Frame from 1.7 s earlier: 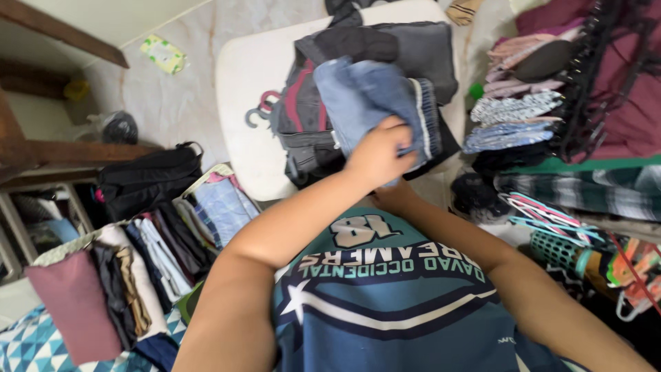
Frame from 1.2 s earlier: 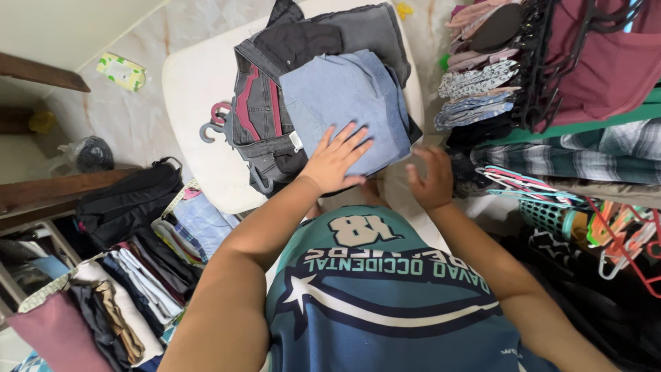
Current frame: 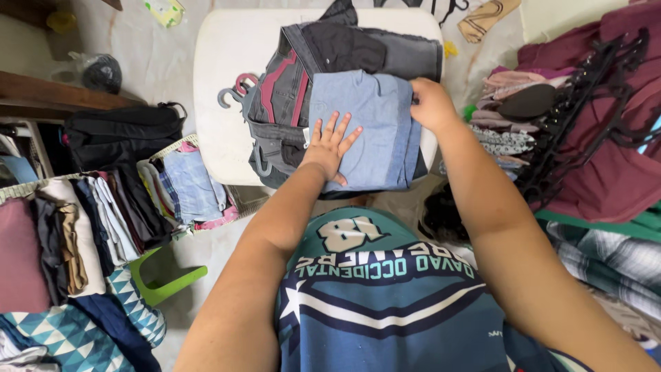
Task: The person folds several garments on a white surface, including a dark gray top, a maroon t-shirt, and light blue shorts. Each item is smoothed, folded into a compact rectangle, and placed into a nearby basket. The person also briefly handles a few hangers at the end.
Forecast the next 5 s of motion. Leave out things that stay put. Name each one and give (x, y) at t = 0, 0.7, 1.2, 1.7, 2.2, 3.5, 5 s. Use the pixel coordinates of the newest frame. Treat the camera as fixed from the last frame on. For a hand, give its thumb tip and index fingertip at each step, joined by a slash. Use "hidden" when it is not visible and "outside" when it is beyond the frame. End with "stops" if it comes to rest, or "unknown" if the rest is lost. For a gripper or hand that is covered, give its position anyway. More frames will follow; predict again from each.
light blue denim shorts: (364, 129) (372, 130) (373, 130) (365, 134) (323, 141) outside (18, 95)
dark gray denim shorts: (339, 60) (339, 60) (339, 60) (339, 60) (339, 60) (339, 60) (332, 117)
left hand: (343, 187)/(362, 127) (344, 191)/(365, 134) (340, 191)/(363, 137) (335, 201)/(359, 178) (338, 195)/(340, 158) (134, 171)/(164, 150) (182, 125)/(191, 119)
right hand: (409, 104)/(404, 93) (419, 98)/(410, 93) (405, 116)/(388, 94) (437, 89)/(441, 68) (377, 168)/(396, 135) (192, 147)/(193, 135) (257, 157)/(269, 109)

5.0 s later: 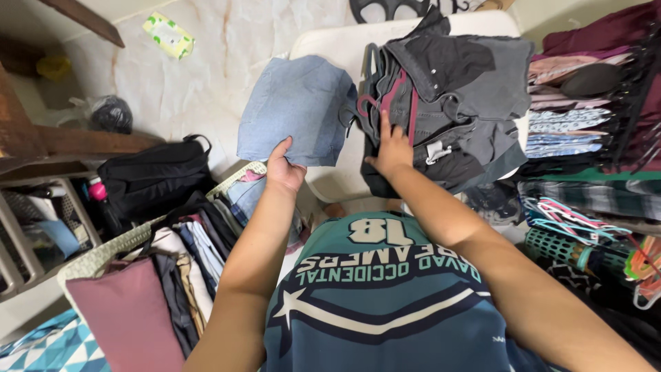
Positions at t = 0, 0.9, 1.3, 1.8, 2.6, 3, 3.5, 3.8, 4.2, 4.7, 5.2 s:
light blue denim shorts: (296, 112) (453, 128) stops
dark gray denim shorts: (452, 109) (523, 89) (506, 80) (500, 75) (479, 79) (473, 90) (464, 89) (460, 86) (458, 86) (467, 89) (466, 94)
black garment: (380, 176) (495, 150) (631, 127) stops
maroon plastic hanger: (396, 106) (396, 106) (396, 106) (443, 84) (472, 110) (466, 112) (452, 126) (460, 124) (463, 115) (464, 77) (466, 86)
gray plastic hanger: (369, 93) (369, 93) (369, 93) (369, 93) (369, 93) (369, 93) (369, 93) (369, 93) (369, 93) (369, 93) (387, 98)
left hand: (290, 140)/(292, 132) (383, 176)/(389, 187) (414, 135)/(404, 125) (473, 131)/(432, 98) (432, 156)/(415, 134) (448, 127)/(435, 118) (414, 120)/(418, 114) (407, 117)/(414, 115) (412, 110)/(413, 102) (461, 150)/(467, 137) (394, 125)/(362, 117)
right hand: (370, 161)/(387, 109) (465, 131)/(487, 90) (452, 128)/(444, 114) (445, 140)/(439, 112) (471, 122)/(460, 122) (476, 131)/(470, 119) (482, 115)/(469, 117) (483, 147)/(475, 145) (491, 119)/(485, 120) (498, 88)/(489, 97) (485, 82)/(481, 99)

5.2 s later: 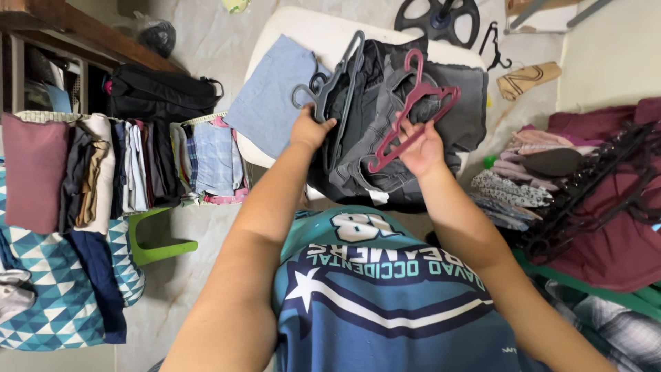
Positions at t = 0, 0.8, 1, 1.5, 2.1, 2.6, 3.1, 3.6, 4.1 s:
black garment: (353, 114) (340, 125) (339, 121) (322, 106) stops
maroon plastic hanger: (415, 116) (421, 114) (419, 119) (416, 135) (351, 114) (380, 149) (382, 156) (377, 179) (389, 195)
gray plastic hanger: (337, 95) (306, 110) (296, 111) (297, 74) (296, 114) (337, 146) (343, 151) (343, 181) (362, 199)
black plastic hanger: (319, 83) (302, 117) (293, 117) (307, 115) (307, 115) (291, 115) (279, 113) (302, 103) (300, 147)
left hand: (334, 120)/(311, 103) (282, 131)/(281, 127) (280, 123)/(279, 121) (282, 82)/(276, 76) (308, 121)/(318, 125) (272, 135)/(282, 136) (245, 106)/(249, 111) (289, 127)/(294, 131) (284, 179)/(281, 161)
right hand: (432, 118)/(419, 129) (438, 120)/(424, 131) (438, 122)/(423, 133) (438, 142)/(419, 153) (350, 133)/(362, 122) (380, 154)/(377, 153) (385, 159)/(376, 159) (378, 178)/(372, 176) (396, 193)/(389, 190)

